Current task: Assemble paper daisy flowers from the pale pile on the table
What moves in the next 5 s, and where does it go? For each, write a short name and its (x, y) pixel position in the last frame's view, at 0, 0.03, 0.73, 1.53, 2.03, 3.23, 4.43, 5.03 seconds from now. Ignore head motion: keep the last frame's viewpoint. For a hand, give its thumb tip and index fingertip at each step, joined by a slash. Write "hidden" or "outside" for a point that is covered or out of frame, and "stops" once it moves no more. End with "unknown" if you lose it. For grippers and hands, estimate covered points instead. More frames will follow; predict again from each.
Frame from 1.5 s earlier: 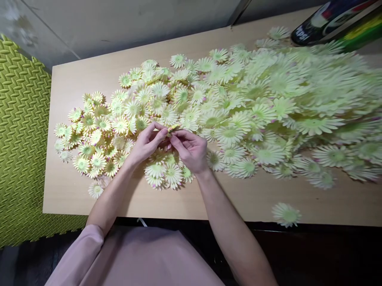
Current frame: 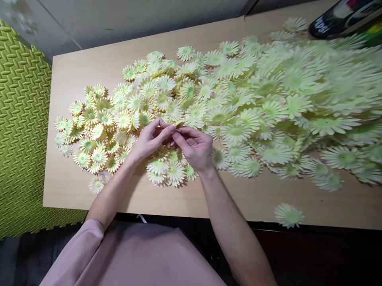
right hand: (173, 136)/(173, 133) (173, 136)/(173, 133) (173, 137)/(173, 133) (173, 136)/(173, 133) (174, 137)/(175, 134) (173, 136)/(175, 135) (179, 137)/(180, 139) (184, 138)/(185, 140)

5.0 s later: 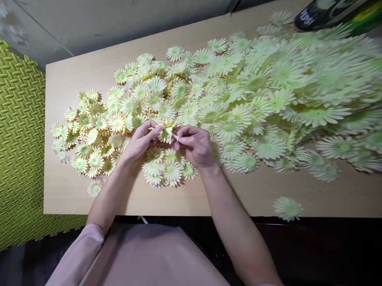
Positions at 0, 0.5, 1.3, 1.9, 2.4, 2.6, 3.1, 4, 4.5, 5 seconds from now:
stack of pale paper daisies: (168, 131) (167, 131) (166, 129) (143, 113) (159, 125) (159, 124) (157, 123) (168, 123) (170, 123) (173, 122)
pale paper daisy: (288, 208) (288, 208) (288, 208) (288, 208) (288, 208) (288, 208) (300, 186) hidden hidden hidden
pale paper daisy: hidden (184, 135) (182, 129) (218, 130) hidden hidden hidden hidden hidden hidden
left hand: (165, 127)/(157, 134) (164, 127)/(156, 132) (163, 127)/(156, 134) (141, 116)/(144, 120) (153, 119)/(146, 126) (150, 116)/(148, 123) (148, 117)/(146, 123) (164, 127)/(160, 129) (165, 128)/(161, 130) (168, 129)/(168, 124)
right hand: (177, 139)/(178, 140) (199, 133)/(195, 141) (170, 132)/(172, 141) (217, 119)/(203, 129) (249, 135)/(283, 109) (263, 184)/(304, 170) (322, 173)/(315, 168) (163, 136)/(165, 130) (169, 131)/(170, 130) (164, 138)/(168, 132)

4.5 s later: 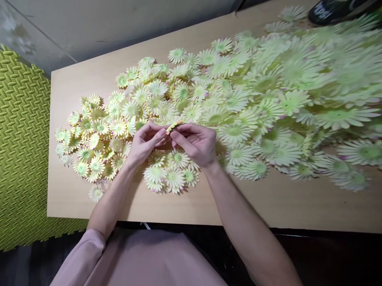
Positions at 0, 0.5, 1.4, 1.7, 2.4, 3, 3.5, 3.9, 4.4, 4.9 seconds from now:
stack of pale paper daisies: (172, 127) (175, 127) (172, 126) (172, 125) (171, 125) (168, 125) (170, 128) (163, 126) (160, 122) (171, 125)
pale paper daisy: hidden hidden hidden hidden hidden (182, 133) (177, 131) (174, 130) hidden hidden
left hand: (167, 132)/(163, 134) (169, 134)/(170, 128) (166, 132)/(166, 128) (166, 131)/(166, 128) (170, 132)/(166, 133) (160, 124)/(156, 132) (165, 130)/(159, 136) (157, 126)/(154, 133) (151, 120)/(148, 127) (166, 130)/(163, 130)
right hand: (171, 136)/(172, 134) (165, 143)/(170, 136) (167, 139)/(169, 133) (167, 138)/(169, 132) (172, 136)/(172, 136) (191, 128)/(192, 135) (169, 140)/(178, 137) (173, 132)/(174, 138) (220, 107)/(199, 108) (176, 132)/(174, 134)

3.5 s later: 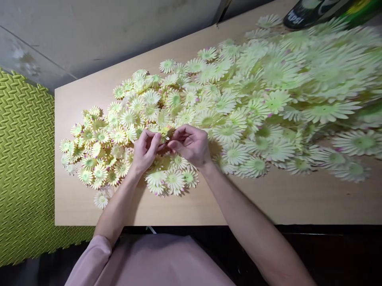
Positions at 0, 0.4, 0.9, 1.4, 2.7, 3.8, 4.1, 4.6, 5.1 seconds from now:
stack of pale paper daisies: (165, 133) (160, 133) (157, 129) (166, 131) (166, 135) (167, 135) (167, 135) (167, 135) (162, 142)
left hand: (161, 136)/(156, 142) (154, 133)/(151, 139) (148, 128)/(146, 134) (161, 136)/(160, 136) (164, 140)/(167, 128) (165, 140)/(168, 128) (165, 141)/(168, 129) (166, 144)/(169, 129) (169, 153)/(167, 138)
right hand: (165, 146)/(174, 142) (169, 138)/(170, 143) (207, 113)/(190, 114) (171, 138)/(169, 139) (170, 141)/(168, 139) (169, 141)/(168, 139) (169, 141)/(168, 138) (171, 140)/(170, 138) (167, 143)/(166, 142)

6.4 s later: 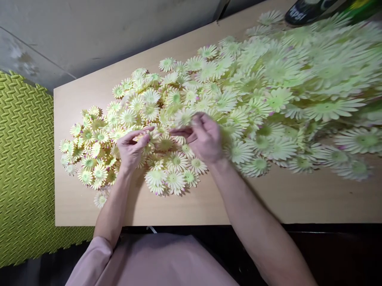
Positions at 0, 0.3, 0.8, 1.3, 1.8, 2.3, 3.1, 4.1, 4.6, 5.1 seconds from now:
stack of pale paper daisies: (145, 140) (154, 137) (162, 141) (162, 142) (162, 138) (163, 137) (159, 139) (159, 139) (162, 140) (158, 137)
left hand: (149, 136)/(148, 133) (162, 144)/(158, 128) (169, 154)/(168, 135) (168, 153)/(168, 136) (165, 148)/(161, 133) (164, 142)/(164, 134) (165, 141)/(162, 137) (166, 141)/(164, 136) (172, 149)/(157, 133) (157, 134)/(151, 141)
right hand: (193, 119)/(188, 123) (204, 111)/(207, 104) (162, 151)/(167, 145) (166, 144)/(166, 143) (172, 135)/(171, 138) (170, 137)/(169, 139) (167, 145)/(166, 139) (169, 140)/(166, 136) (167, 142)/(169, 136) (168, 141)/(172, 135)

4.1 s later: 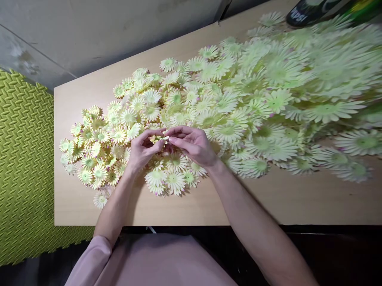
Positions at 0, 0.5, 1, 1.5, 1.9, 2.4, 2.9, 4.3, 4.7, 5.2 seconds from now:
stack of pale paper daisies: (160, 139) (162, 140) (159, 137) (146, 129) (161, 135) (166, 135) (165, 138) stops
pale paper daisy: hidden hidden hidden (195, 128) (170, 100) stops
left hand: (166, 141)/(164, 136) (173, 149)/(158, 132) (157, 134)/(151, 140) (140, 127)/(139, 133) (156, 133)/(151, 138) (161, 135)/(167, 130) (163, 137)/(168, 132) (161, 134)/(165, 130) stops
right hand: (170, 140)/(167, 136) (167, 142)/(170, 136) (169, 141)/(173, 135) (203, 123)/(204, 127) (183, 132)/(183, 134) (165, 149)/(164, 141) (164, 151)/(164, 143) (163, 150)/(164, 142) stops

